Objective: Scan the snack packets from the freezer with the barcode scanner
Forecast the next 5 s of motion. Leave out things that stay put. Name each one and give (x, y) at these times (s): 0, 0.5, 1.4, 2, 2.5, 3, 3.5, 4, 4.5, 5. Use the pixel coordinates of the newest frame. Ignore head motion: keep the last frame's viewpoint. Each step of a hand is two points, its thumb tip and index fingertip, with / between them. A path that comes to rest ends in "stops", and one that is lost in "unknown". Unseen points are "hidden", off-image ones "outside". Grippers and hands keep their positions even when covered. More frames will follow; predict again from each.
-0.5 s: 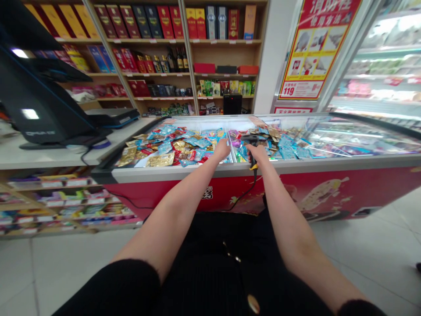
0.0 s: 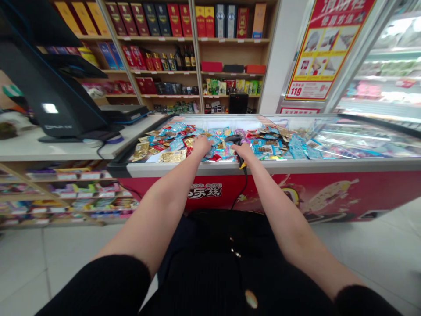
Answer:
black corded barcode scanner: (237, 141) (235, 142) (232, 140) (231, 140) (231, 140) (231, 140) (239, 138) (264, 137) (281, 140) (276, 141)
blue snack packet: hidden (215, 137) (214, 136) (213, 134) (213, 134) (213, 134) (219, 131) (242, 132) (261, 137) (258, 141)
right hand: (231, 147)/(233, 149) (228, 148)/(230, 150) (226, 146)/(229, 148) (227, 146)/(228, 149) (226, 147)/(228, 149) (225, 147)/(229, 149) (234, 144)/(236, 146) (257, 142)/(259, 145) (275, 143)/(278, 146) (270, 146)/(272, 149)

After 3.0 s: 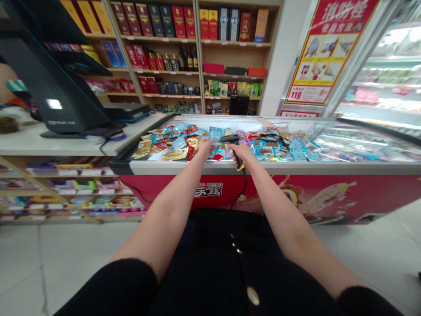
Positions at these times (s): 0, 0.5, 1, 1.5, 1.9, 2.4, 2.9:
black corded barcode scanner: (234, 140) (241, 138) (265, 138) (282, 141) (277, 142) (249, 141) (231, 142)
blue snack packet: (215, 134) (221, 131) (244, 133) (262, 138) (259, 142) hidden hidden
left hand: (216, 140)/(209, 140) (221, 137)/(215, 137) (244, 139)/(237, 136) (262, 143)/(257, 137) (256, 145)/(252, 141) (221, 140)/(220, 137) (208, 141)/(209, 143)
right hand: (227, 146)/(231, 149) (236, 144)/(238, 146) (258, 142)/(260, 146) (276, 144)/(279, 147) (271, 147)/(273, 150) (243, 146)/(246, 149) (226, 148)/(229, 150)

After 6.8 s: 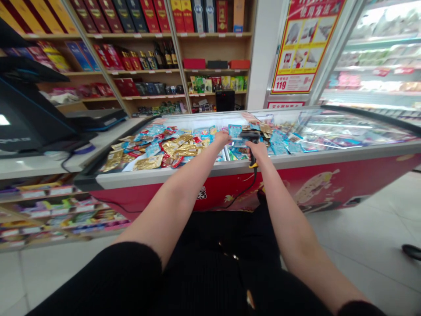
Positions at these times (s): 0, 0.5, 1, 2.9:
black corded barcode scanner: (252, 138) (258, 140) (239, 141) (211, 138)
blue snack packet: (235, 132) (242, 137) hidden hidden
left hand: (233, 139)/(229, 133) (238, 142)/(239, 138) (220, 142)/(222, 138) (193, 145)/(188, 141)
right hand: (245, 144)/(247, 146) (252, 145)/(253, 148) (232, 147)/(235, 150) (207, 145)/(209, 149)

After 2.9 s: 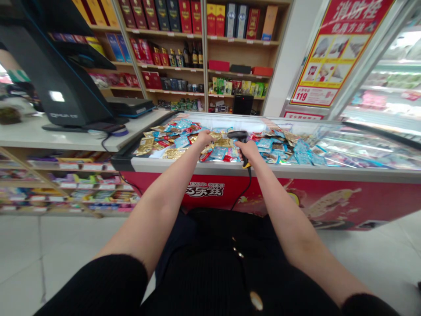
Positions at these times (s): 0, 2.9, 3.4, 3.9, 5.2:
black corded barcode scanner: (241, 138) (263, 143) (235, 143) (234, 142) (243, 141)
gold snack packet: (218, 138) (253, 145) (253, 145) (253, 145) hidden
blue snack packet: (218, 153) (218, 153) (218, 153) (220, 145) (230, 135)
left hand: (218, 142)/(215, 137) (245, 145)/(248, 143) (222, 153)/(219, 146) (220, 155)/(217, 140) (227, 146)/(224, 144)
right hand: (235, 144)/(238, 148) (255, 148)/(258, 152) (230, 148)/(233, 152) (228, 148)/(232, 152) (237, 148)/(239, 150)

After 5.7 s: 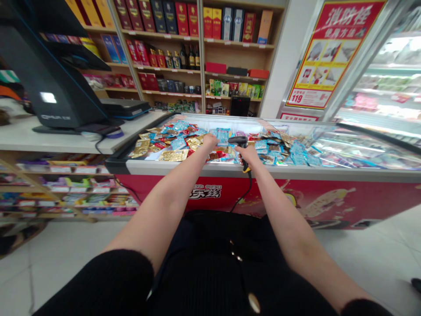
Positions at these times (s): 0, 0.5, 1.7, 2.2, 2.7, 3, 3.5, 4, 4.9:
black corded barcode scanner: (241, 142) (242, 142) (279, 145) (275, 147) (246, 145) (233, 146) stops
blue snack packet: (223, 136) (224, 135) (257, 140) (255, 141) hidden hidden hidden hidden hidden
red snack packet: hidden hidden hidden hidden (220, 154) (204, 157) (220, 141) (218, 134) (217, 133)
left hand: (220, 142)/(220, 137) (221, 142)/(220, 136) (252, 143)/(251, 137) (250, 146)/(251, 145) (228, 148)/(227, 147) (213, 159)/(214, 154) (220, 149)/(219, 148) (223, 142)/(218, 140) (220, 142)/(216, 138)
right hand: (234, 149)/(237, 151) (236, 149)/(238, 152) (271, 151)/(275, 154) (266, 151)/(269, 155) (239, 150)/(242, 154) (226, 151)/(229, 155) (228, 151)/(230, 155) stops

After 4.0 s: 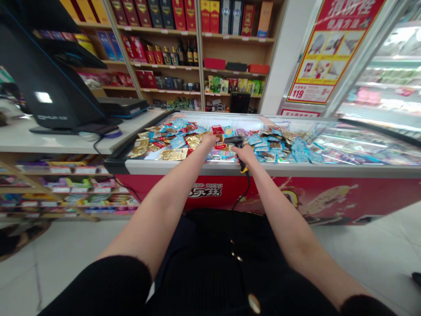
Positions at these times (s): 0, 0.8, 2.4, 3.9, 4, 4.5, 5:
black corded barcode scanner: (237, 142) (236, 143) (242, 142) (281, 142) (280, 142) (259, 143) (236, 144)
red snack packet: (218, 132) (217, 131) (223, 129) (261, 137) (260, 138) hidden hidden
left hand: (223, 140)/(218, 138) (220, 140)/(216, 136) (224, 138)/(221, 136) (259, 140)/(260, 138) (258, 141)/(259, 140) (236, 140)/(238, 138) unknown
right hand: (231, 149)/(233, 153) (230, 150)/(234, 154) (237, 149)/(240, 153) (273, 147)/(277, 151) (273, 148)/(276, 151) (252, 148)/(255, 152) (231, 150)/(233, 154)

